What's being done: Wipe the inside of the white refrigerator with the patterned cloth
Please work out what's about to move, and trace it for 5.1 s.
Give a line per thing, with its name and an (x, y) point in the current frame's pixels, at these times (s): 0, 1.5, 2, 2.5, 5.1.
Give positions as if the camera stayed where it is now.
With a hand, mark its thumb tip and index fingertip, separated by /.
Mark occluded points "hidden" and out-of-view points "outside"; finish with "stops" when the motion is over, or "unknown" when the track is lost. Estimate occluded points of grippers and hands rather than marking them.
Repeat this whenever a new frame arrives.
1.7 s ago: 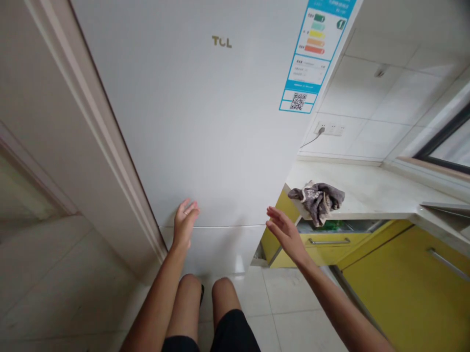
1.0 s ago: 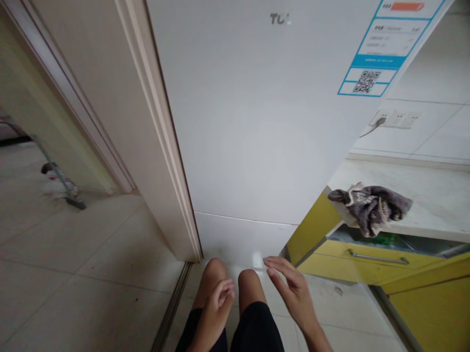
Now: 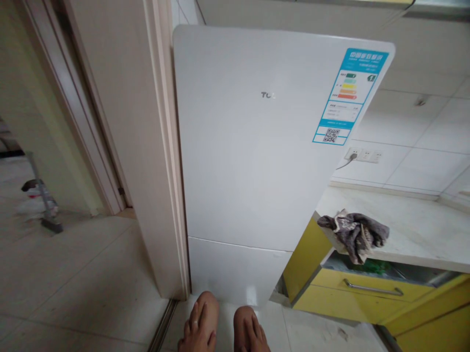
white upper refrigerator door: (261, 142) (261, 142) (261, 142) (261, 142) (241, 159)
right hand: (246, 351)/(245, 319) (246, 351)/(247, 319) outside/(246, 319) (247, 351)/(249, 320) (355, 230)/(360, 222)

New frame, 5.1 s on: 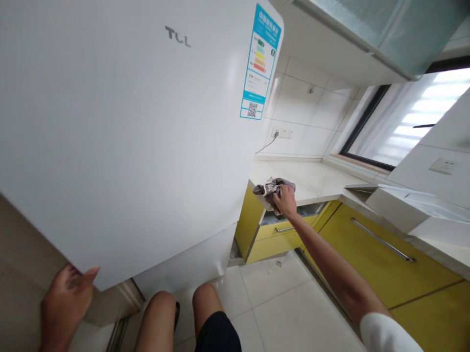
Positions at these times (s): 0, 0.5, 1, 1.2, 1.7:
patterned gray cloth: (273, 193) (275, 195) (280, 194) (284, 195) (319, 227)
white upper refrigerator door: (143, 137) (144, 130) (145, 125) (143, 124) (78, 128)
right hand: (275, 193)/(279, 186) (260, 187)/(278, 180) (275, 185)/(275, 184) (281, 183)/(280, 181) (317, 219)/(316, 205)

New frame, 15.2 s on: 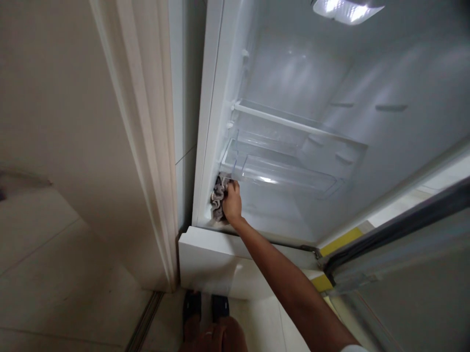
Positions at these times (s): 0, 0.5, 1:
patterned gray cloth: (220, 198) (222, 198) (271, 201)
right hand: (227, 195)/(221, 185) (214, 200)/(217, 188) (268, 204)/(264, 203)

